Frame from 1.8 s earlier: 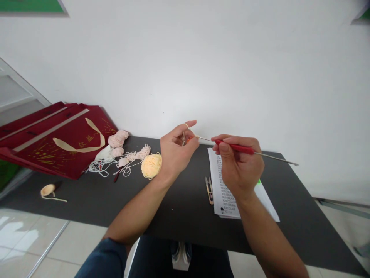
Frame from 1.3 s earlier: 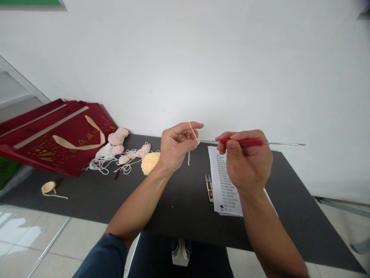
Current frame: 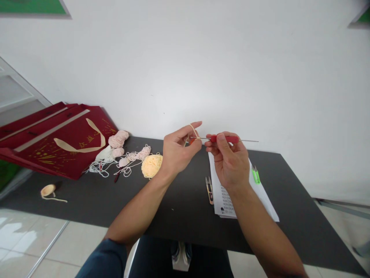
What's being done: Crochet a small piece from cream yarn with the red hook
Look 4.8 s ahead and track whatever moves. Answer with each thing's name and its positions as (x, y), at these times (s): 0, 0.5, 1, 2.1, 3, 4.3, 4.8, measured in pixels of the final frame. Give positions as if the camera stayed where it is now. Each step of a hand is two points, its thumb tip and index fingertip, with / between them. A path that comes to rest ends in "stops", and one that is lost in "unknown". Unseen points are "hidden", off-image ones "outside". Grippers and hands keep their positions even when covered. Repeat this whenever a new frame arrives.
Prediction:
red-handled crochet hook: (224, 139) (226, 145) (225, 143) (236, 142) (234, 144) (225, 141) (227, 136)
small cream crochet piece with orange marker: (198, 139) (199, 135) (196, 135) (195, 145) (192, 149) (205, 140) (207, 136)
left hand: (202, 140)/(203, 124) (205, 136)/(199, 123) (201, 134)/(199, 122) (199, 147)/(203, 137) (190, 149)/(204, 145) (204, 142)/(209, 135) (210, 137)/(208, 120)
right hand: (219, 134)/(218, 135) (217, 140)/(216, 136) (218, 142)/(218, 138) (223, 142)/(228, 140) (224, 144)/(228, 143) (222, 133)/(220, 137) (224, 129)/(221, 134)

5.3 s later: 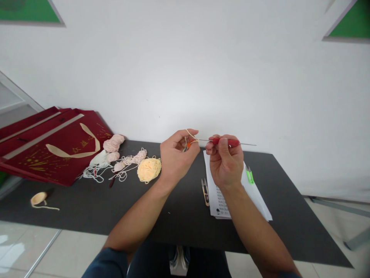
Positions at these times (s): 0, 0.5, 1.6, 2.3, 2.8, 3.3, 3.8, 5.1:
red-handled crochet hook: (225, 142) (226, 144) (217, 141) (224, 144) (223, 147) (207, 156) (220, 143) (228, 145)
small cream crochet piece with orange marker: (195, 141) (190, 143) (192, 143) (189, 141) (189, 141) (187, 136) (191, 140) (191, 148)
left hand: (197, 142)/(198, 133) (192, 144)/(193, 132) (194, 143)/(194, 134) (192, 143)/(191, 133) (190, 142)/(190, 132) (191, 137)/(187, 124) (196, 141)/(192, 125) (193, 150)/(196, 140)
right hand: (223, 137)/(221, 139) (221, 140)/(221, 141) (217, 136)/(216, 139) (218, 138)/(218, 141) (216, 142)/(217, 142) (197, 153)/(200, 150) (212, 141)/(215, 141) (218, 145)/(222, 144)

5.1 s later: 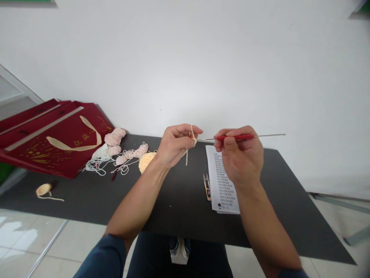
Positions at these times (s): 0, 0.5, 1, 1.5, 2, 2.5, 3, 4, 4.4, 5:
red-handled crochet hook: (236, 137) (226, 134) (224, 134) (228, 135) (222, 146) (225, 138) (237, 138) (235, 140) (235, 140) (222, 137)
small cream crochet piece with orange marker: (194, 141) (195, 134) (193, 135) (197, 132) (196, 130) (195, 130) (198, 133) (193, 141) (190, 143) (198, 137)
left hand: (197, 143)/(201, 132) (199, 137)/(200, 130) (199, 137)/(203, 131) (203, 133)/(198, 117) (200, 129)/(194, 118) (198, 129)/(196, 117) (201, 133)/(198, 120) (196, 142)/(199, 132) (192, 144)/(198, 137) (202, 138)/(203, 131)
right hand: (225, 137)/(230, 136) (223, 128)/(223, 131) (220, 128)/(219, 132) (224, 128)/(224, 131) (210, 142)/(213, 136) (216, 138)/(219, 134) (224, 137)/(231, 135) (220, 140)/(227, 138) (221, 142)/(227, 140) (220, 132)/(221, 134)

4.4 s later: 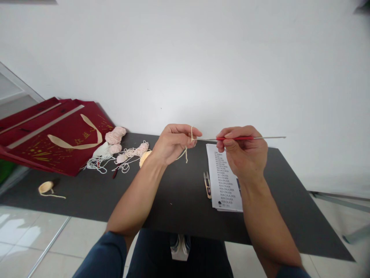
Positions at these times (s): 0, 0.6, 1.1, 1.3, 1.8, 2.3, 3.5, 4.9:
red-handled crochet hook: (237, 138) (224, 135) (220, 136) (220, 136) (222, 136) (222, 136) (223, 136) (240, 135)
small cream crochet piece with orange marker: (192, 141) (200, 135) (203, 135) (203, 135) (205, 135) (204, 136) (200, 133) (198, 135)
left hand: (194, 142)/(200, 135) (204, 136)/(205, 129) (205, 136)/(208, 125) (204, 136)/(208, 128) (208, 137)/(208, 124) (207, 139)/(207, 125) (205, 134)/(205, 119) (203, 137)/(199, 117)
right hand: (223, 140)/(229, 138) (222, 130)/(223, 132) (220, 131)/(217, 134) (220, 131)/(217, 134) (223, 131)/(219, 133) (222, 131)/(220, 134) (222, 132)/(219, 133) (234, 132)/(236, 134)

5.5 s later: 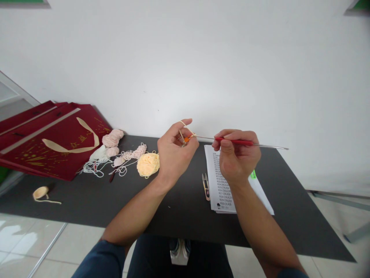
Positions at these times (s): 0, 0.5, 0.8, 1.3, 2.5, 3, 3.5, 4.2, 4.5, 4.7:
red-handled crochet hook: (236, 141) (217, 159) (209, 157) (228, 138) (240, 138) (224, 134) (221, 135) (222, 135) (218, 147) (210, 152)
small cream crochet piece with orange marker: (193, 137) (188, 133) (187, 128) (191, 133) (195, 141) (193, 135) (192, 135) (193, 131) stops
left hand: (196, 138)/(192, 120) (191, 133)/(185, 119) (193, 132)/(188, 114) (199, 137)/(193, 115) (200, 144)/(203, 130) (198, 136)/(198, 129) (193, 141)/(197, 124) (199, 132)/(195, 119) (199, 129)/(192, 115) (196, 127)/(192, 115)
right hand: (222, 138)/(228, 139) (202, 153)/(209, 149) (196, 154)/(203, 152) (217, 137)/(221, 135) (225, 136)/(231, 136) (218, 128)/(219, 131) (217, 129)/(217, 132) (217, 129)/(217, 131) (206, 145)/(209, 137) (201, 149)/(203, 142)

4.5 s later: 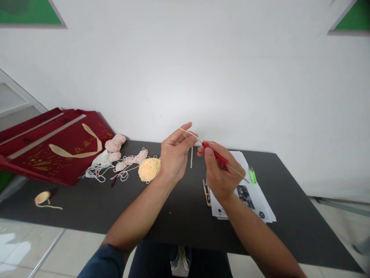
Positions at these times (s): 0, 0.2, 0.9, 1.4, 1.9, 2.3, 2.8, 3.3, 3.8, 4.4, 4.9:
red-handled crochet hook: (216, 154) (209, 158) (232, 144) (232, 147) (229, 146) (215, 143) (214, 143) (221, 144) (219, 142) (226, 147) (227, 150)
small cream crochet piece with orange marker: (195, 138) (194, 139) (193, 141) (190, 147) (188, 151) (198, 142) (197, 144) (194, 142) (194, 141) (189, 142) (188, 141)
left hand: (198, 136)/(191, 124) (195, 134)/(191, 124) (197, 142)/(194, 126) (193, 147)/(196, 137) (189, 152)/(196, 145) (200, 145)/(202, 138) (200, 144)/(200, 126) (198, 144)/(198, 135) (198, 143)/(195, 128) (194, 142)/(191, 128) (191, 142)/(189, 130)
right hand: (205, 151)/(207, 144) (200, 155)/(202, 149) (219, 143)/(227, 141) (219, 146)/(227, 145) (220, 146)/(225, 144) (213, 139)/(213, 141) (212, 140)/(212, 141) (216, 140)/(220, 141) (216, 139)/(219, 140) (218, 144)/(224, 144) (215, 146)/(222, 145)

